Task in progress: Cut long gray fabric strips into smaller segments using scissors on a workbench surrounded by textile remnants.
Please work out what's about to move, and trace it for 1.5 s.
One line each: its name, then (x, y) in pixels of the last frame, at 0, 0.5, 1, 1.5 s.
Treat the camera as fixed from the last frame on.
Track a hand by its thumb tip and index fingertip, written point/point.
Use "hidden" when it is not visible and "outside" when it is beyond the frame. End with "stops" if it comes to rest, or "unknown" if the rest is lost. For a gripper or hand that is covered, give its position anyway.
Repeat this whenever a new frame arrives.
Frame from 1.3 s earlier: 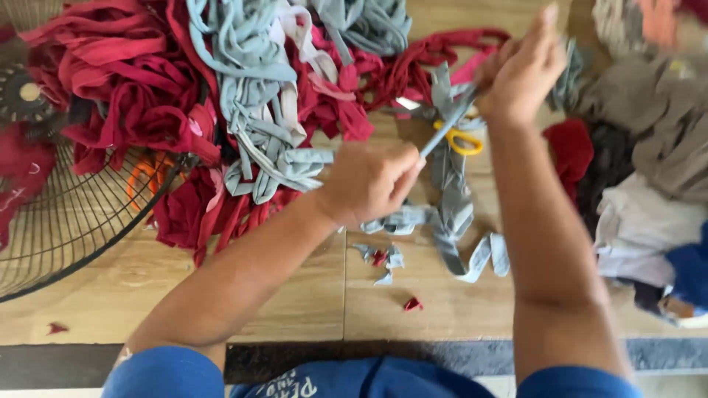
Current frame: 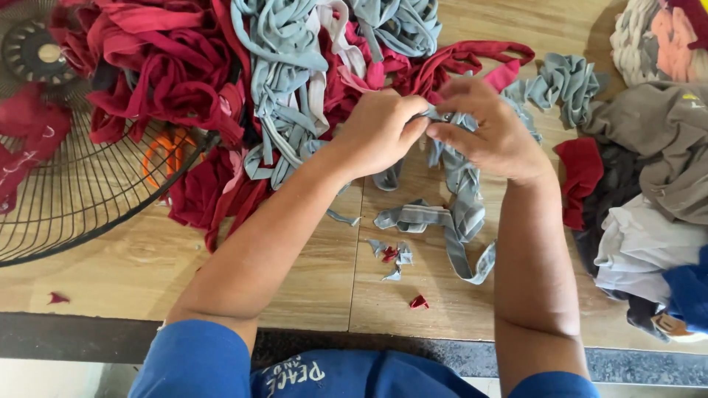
long gray fabric strip: (434, 114) (492, 106) (481, 140) (509, 147)
left hand: (424, 123)/(421, 126) (430, 133)/(421, 149) (438, 183)/(428, 184) (444, 209)/(434, 209)
right hand: (431, 135)/(432, 117) (586, 67)/(570, 102) (600, 56)/(566, 82) (663, 48)/(628, 72)

